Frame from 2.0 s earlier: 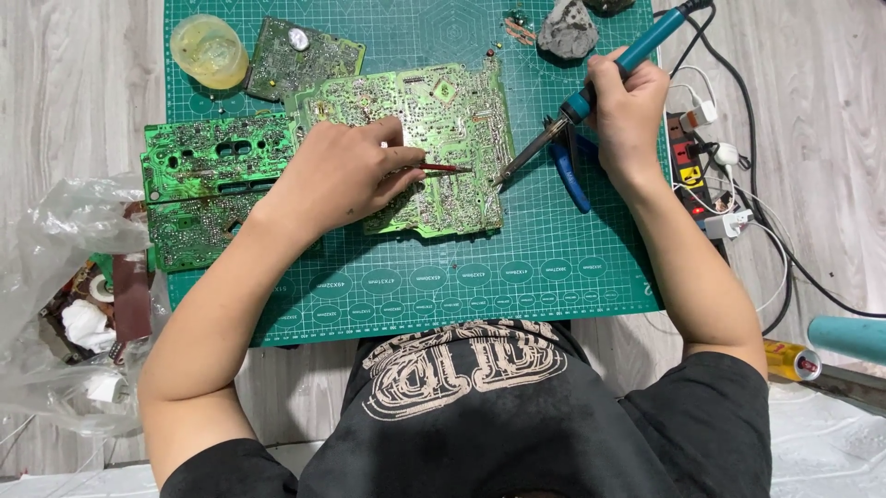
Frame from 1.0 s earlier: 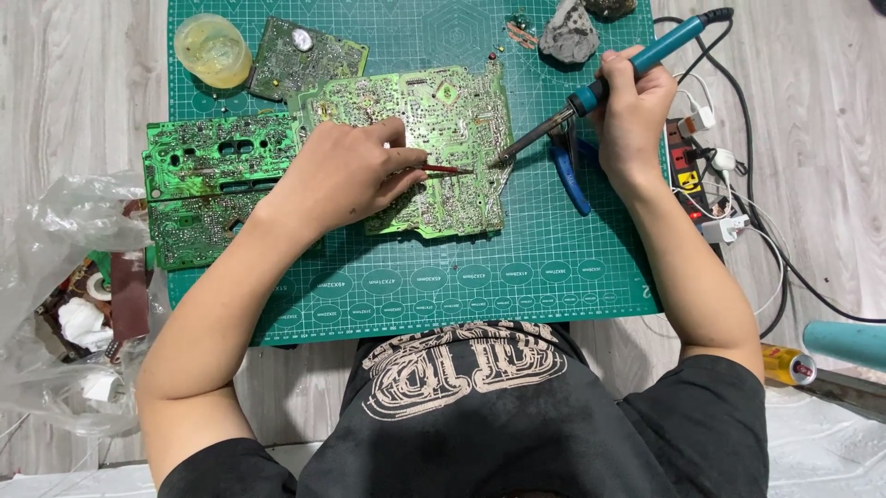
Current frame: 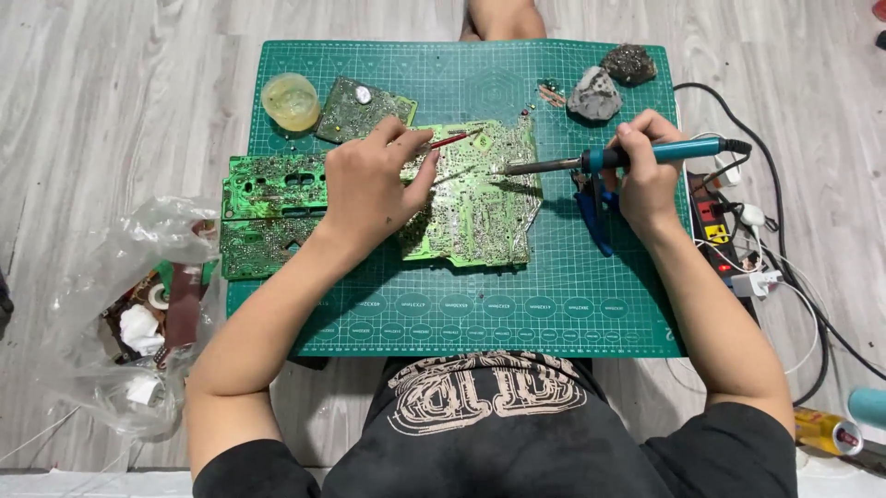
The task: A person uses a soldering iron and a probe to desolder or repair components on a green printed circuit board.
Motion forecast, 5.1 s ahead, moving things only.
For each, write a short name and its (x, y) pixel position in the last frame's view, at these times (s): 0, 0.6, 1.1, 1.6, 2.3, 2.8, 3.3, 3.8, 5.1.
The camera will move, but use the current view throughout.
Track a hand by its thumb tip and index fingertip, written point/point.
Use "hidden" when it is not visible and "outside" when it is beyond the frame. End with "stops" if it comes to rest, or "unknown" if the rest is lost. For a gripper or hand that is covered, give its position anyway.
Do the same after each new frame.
teal soldering iron: (606, 159) (586, 158) (581, 161) (593, 152) (599, 150) (604, 149) (606, 152) (623, 141) (553, 177)
red probe screwdriver: (443, 141) (442, 139) (435, 138) (400, 103) (367, 121) (356, 118) (381, 127) (403, 133) (427, 142)
large irregular green circuit board: (464, 191) (464, 191) (464, 191) (464, 191) (464, 191) (448, 185) (472, 192) (491, 196) (508, 202)
left hand: (434, 152)/(430, 141) (430, 151)/(425, 140) (423, 147)/(419, 137) (387, 115)/(376, 91) (354, 130)/(334, 122) (337, 138)/(328, 134) (368, 148)/(356, 147) (384, 155)/(388, 140) (402, 161)/(413, 144)
right hand: (622, 122)/(619, 146) (603, 134)/(595, 150) (582, 140)/(586, 151) (609, 126)/(610, 137) (614, 126)/(615, 137) (619, 125)/(619, 137) (636, 113)/(618, 137) (680, 107)/(638, 126) (569, 156)/(562, 166)

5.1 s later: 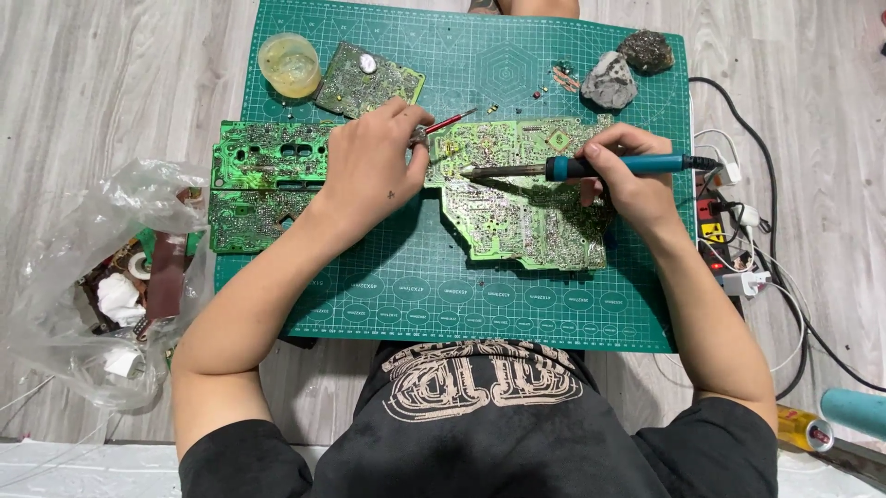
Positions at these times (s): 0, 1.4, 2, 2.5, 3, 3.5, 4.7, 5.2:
teal soldering iron: (572, 167) (572, 172) (568, 173) (573, 169) (574, 171) (575, 169) (619, 152) (629, 180)
red probe screwdriver: (442, 125) (433, 128) (431, 127) (425, 117) (428, 122) (432, 129) (439, 129) (441, 120)
left hand: (415, 143)/(427, 126) (411, 147)/(419, 126) (411, 146)/(417, 123) (401, 134)/(400, 124) (404, 138)/(405, 125) (408, 148)/(415, 108) (423, 199)/(433, 84) (425, 192)/(436, 106)
right hand: (590, 146)/(581, 156) (587, 153)/(586, 162) (581, 158)/(579, 161) (587, 159)/(589, 159) (589, 158)/(590, 159) (589, 156)/(591, 158) (633, 127)/(640, 140) (646, 160)/(656, 169)

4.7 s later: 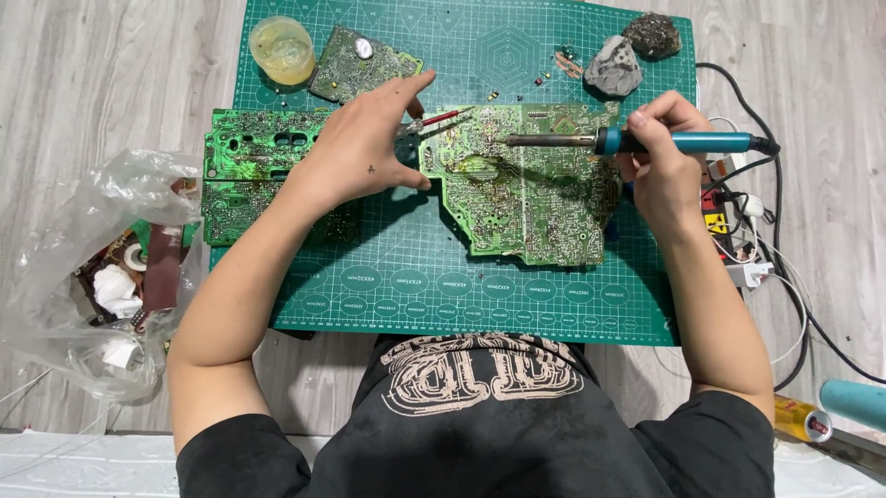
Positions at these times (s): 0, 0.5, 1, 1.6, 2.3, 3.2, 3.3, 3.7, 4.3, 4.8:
teal soldering iron: (622, 141) (632, 170) (612, 165) (603, 162) (609, 162) (610, 158) (621, 152) (619, 152) (617, 150) (608, 157)
left hand: (420, 191)/(430, 71) (423, 183)/(433, 93) (424, 185)/(434, 101) (425, 185)/(433, 101) (426, 187)/(434, 104) (416, 193)/(420, 120) (412, 191)/(419, 117) (415, 192)/(422, 103) (413, 188)/(419, 90) (424, 136)/(424, 83)
right hand: (637, 114)/(644, 128) (650, 149)/(661, 159) (620, 146)/(633, 161) (609, 142)/(625, 155) (612, 139)/(630, 154) (620, 134)/(631, 147) (634, 125)/(642, 143) (641, 123)/(640, 141) (638, 120)/(637, 140) (626, 128)/(627, 147)

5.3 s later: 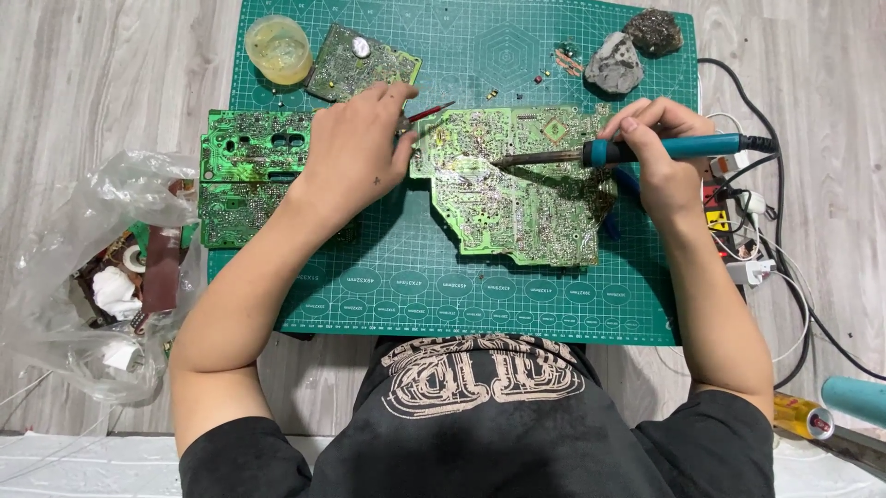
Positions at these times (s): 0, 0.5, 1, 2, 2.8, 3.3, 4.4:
teal soldering iron: (609, 152) (607, 154) (620, 143) (676, 85) (698, 76) (766, 85) (666, 124)
red probe screwdriver: (425, 113) (425, 118) (425, 117) (428, 114) (433, 118) (389, 87) (389, 82)
large irregular green circuit board: (515, 183) (515, 183) (515, 183) (514, 184) (511, 180) (466, 173) (457, 178)
left hand: (405, 131)/(406, 87) (398, 133)/(409, 90) (403, 133)/(409, 87) (409, 130)/(413, 93) (413, 191)/(424, 88) (355, 170)/(377, 74) (348, 161)/(378, 72)
right hand: (625, 123)/(627, 142) (622, 126)/(628, 141) (638, 113)/(638, 131) (685, 82)/(691, 74) (711, 74)/(717, 67) (790, 95)/(780, 83) (678, 97)/(678, 106)

